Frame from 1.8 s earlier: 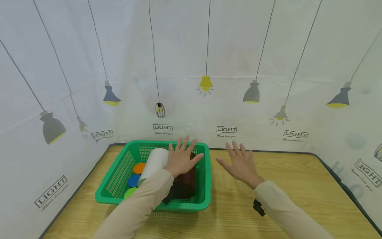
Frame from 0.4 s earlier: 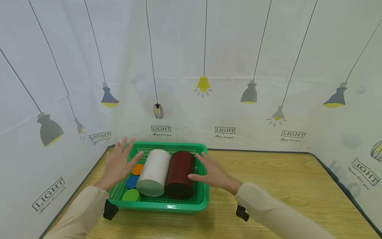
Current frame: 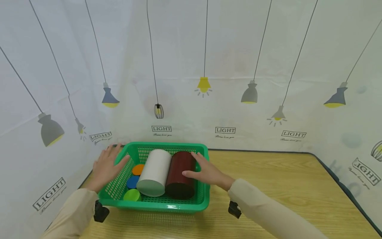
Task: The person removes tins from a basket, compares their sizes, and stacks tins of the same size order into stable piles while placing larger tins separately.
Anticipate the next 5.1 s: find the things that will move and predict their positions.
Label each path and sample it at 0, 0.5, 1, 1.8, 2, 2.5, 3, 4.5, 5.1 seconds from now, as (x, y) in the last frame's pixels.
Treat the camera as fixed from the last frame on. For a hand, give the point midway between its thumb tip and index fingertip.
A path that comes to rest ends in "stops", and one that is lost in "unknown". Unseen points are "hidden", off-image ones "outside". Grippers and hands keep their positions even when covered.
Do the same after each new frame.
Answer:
left hand: (128, 148) (119, 158) (116, 164) stops
right hand: (188, 160) (188, 149) (188, 146) (188, 141) (187, 142) (187, 147) (185, 150) (185, 161) (184, 161)

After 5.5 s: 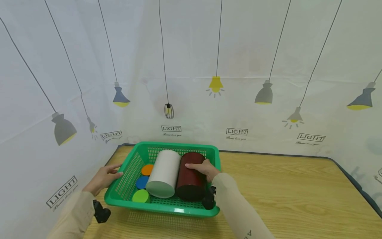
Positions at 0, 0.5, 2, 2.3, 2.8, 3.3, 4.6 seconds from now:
large dark red tin: (191, 177) (191, 177) (204, 159) (217, 156) (257, 155) (275, 161) (288, 166)
right hand: (198, 161) (195, 162) (208, 143) (223, 139) (263, 138) (280, 146) (290, 154)

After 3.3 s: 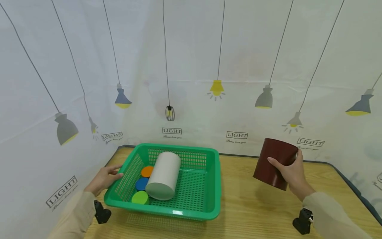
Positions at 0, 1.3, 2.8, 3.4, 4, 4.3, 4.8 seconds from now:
large dark red tin: (275, 164) (287, 170) stops
right hand: (280, 149) (290, 158) (285, 166) (294, 166) (289, 160) (270, 157) (230, 155)

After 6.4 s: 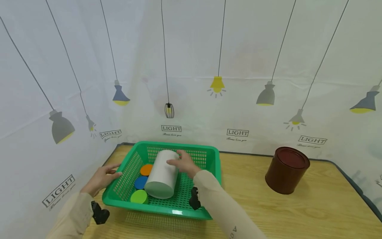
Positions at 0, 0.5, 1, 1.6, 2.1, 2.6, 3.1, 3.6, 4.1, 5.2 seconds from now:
large white tin: (162, 174) (163, 174) (164, 175) (170, 174) (176, 176) (179, 176) (181, 176) (181, 170) (191, 169) (288, 194)
right hand: (174, 154) (173, 157) (171, 159) (178, 158) (179, 158) (182, 161) (179, 162) (183, 153) (197, 152) (294, 176)

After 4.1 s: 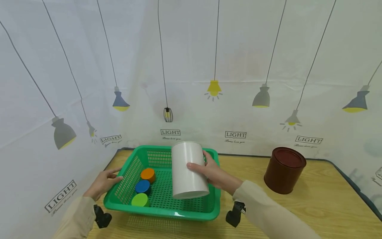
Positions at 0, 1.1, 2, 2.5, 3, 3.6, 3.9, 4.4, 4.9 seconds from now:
large white tin: (189, 170) (282, 190) (307, 206) (307, 202) (306, 198) (305, 197) (302, 195) stops
right hand: (195, 154) (291, 175) (312, 192) (310, 192) (308, 191) (314, 192) (329, 187) (304, 164) (244, 152)

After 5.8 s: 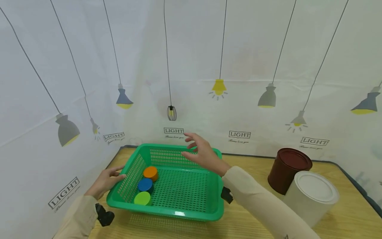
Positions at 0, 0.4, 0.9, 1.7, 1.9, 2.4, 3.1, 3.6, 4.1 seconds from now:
right hand: (183, 142) (175, 143) (170, 150) (165, 158) (161, 164) (155, 170) (155, 169) (156, 170) (160, 170)

